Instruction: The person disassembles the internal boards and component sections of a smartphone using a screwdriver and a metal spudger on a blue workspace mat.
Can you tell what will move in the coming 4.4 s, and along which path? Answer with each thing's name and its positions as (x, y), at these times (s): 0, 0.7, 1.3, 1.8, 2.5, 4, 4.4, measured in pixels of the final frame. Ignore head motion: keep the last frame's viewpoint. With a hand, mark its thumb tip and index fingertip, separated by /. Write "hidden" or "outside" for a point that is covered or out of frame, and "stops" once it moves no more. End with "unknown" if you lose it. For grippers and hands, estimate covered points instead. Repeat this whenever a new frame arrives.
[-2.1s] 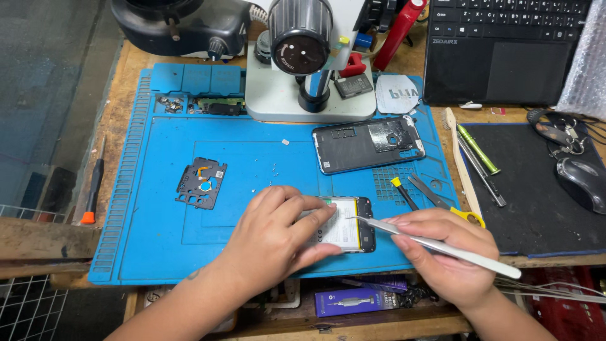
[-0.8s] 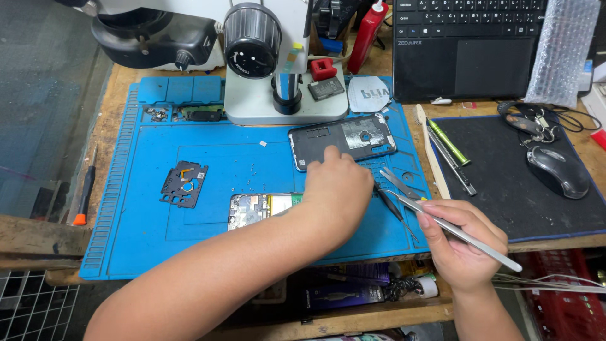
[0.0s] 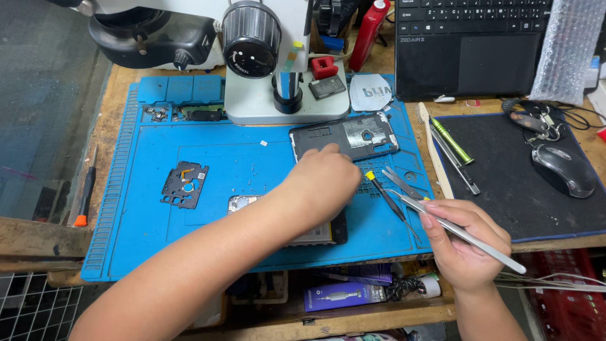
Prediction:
curved metal tweezers: (454, 230) (460, 234) (457, 234) (457, 235) (459, 235) (404, 197) (410, 198)
left hand: (338, 197)/(340, 186) (343, 206)/(345, 196) (361, 211)/(352, 211) (348, 209)/(343, 207) (296, 164)/(300, 157) (291, 255)/(294, 194) (290, 254)/(303, 192)
right hand: (423, 213)/(433, 206) (427, 215)/(436, 208) (425, 215)/(433, 209) (426, 216)/(434, 208) (426, 215)/(434, 207) (370, 198)/(371, 188) (376, 196)/(376, 186)

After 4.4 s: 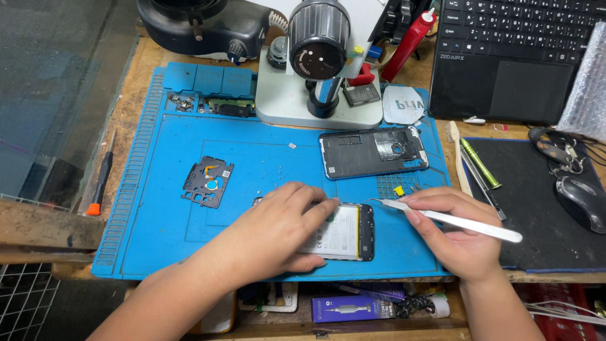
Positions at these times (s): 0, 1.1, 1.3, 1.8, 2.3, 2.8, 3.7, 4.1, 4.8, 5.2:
curved metal tweezers: (447, 219) (469, 235) (528, 204) (464, 206) (472, 214) (485, 226) stops
black screwdriver with yellow cap: (402, 195) (402, 195) (402, 195) (402, 195) (405, 192) (380, 191) (371, 196) (377, 189) (377, 194) (372, 197)
left hand: (317, 264)/(335, 202) (315, 266)/(354, 215) (314, 267)/(348, 215) (317, 268)/(337, 218) (316, 270)/(333, 221) (316, 269)/(334, 220) (315, 268)/(334, 221) (315, 267)/(334, 218) (316, 268)/(335, 219) (324, 268)/(339, 204)
right hand: (410, 212)/(411, 202) (430, 221)/(434, 213) (491, 184)/(488, 190) (455, 205)/(453, 188) (404, 203)/(403, 175) (387, 198)/(404, 166) (380, 195)/(390, 172) (385, 194)/(401, 169) (380, 195)/(391, 172) (377, 198)/(384, 179)

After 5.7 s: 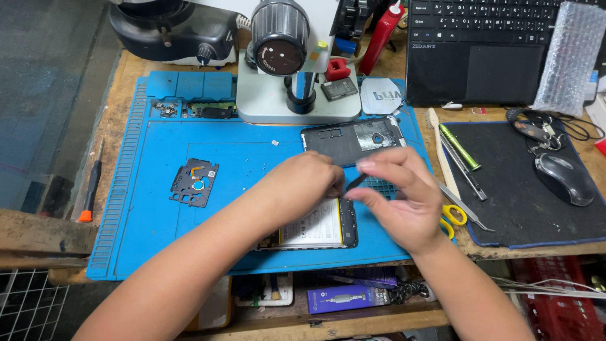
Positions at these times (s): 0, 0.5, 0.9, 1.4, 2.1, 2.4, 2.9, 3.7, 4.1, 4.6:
black screwdriver with yellow cap: (357, 181) (353, 174) (368, 178) (383, 172) (364, 177) stops
left hand: (334, 192)/(335, 190) (336, 190)/(339, 184) (338, 191)/(338, 187) (241, 179)/(244, 172) (326, 253)/(319, 201) (341, 257)/(335, 192) (337, 257)/(337, 196) stops
right hand: (352, 193)/(365, 169) (356, 184)/(360, 159) (368, 184)/(393, 151) (381, 179)/(390, 139) (370, 213)/(362, 205) (364, 208)/(365, 204) (360, 210)/(364, 206) (366, 220)/(349, 202) (357, 224)/(344, 207) (367, 231)/(360, 208)

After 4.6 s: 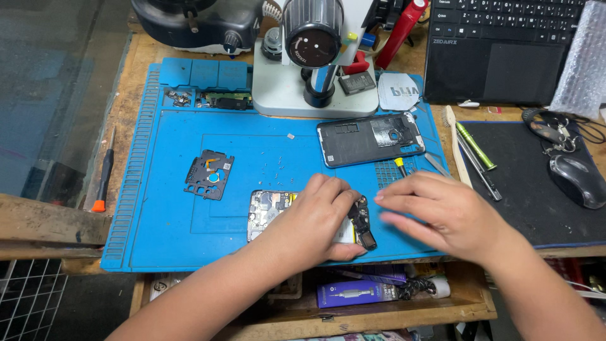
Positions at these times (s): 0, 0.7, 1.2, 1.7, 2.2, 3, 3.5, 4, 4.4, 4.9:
small black phone speaker module: (362, 226) (358, 224) (393, 198) (391, 192) (391, 192) (391, 192) (391, 192) (391, 192) (391, 192) hidden
left hand: (357, 254)/(355, 195) (327, 250)/(320, 179) (323, 247)/(323, 185) (322, 250)/(325, 192) (322, 249)/(333, 201) (321, 251)/(329, 206) stops
right hand: (389, 229)/(383, 205) (368, 248)/(382, 219) (393, 223)/(405, 208) (378, 246)/(374, 230) (384, 223)/(382, 213) (372, 224)/(361, 203) (370, 223)/(364, 205) (363, 206)/(364, 201) (374, 197)/(366, 189) (371, 206)/(359, 198)

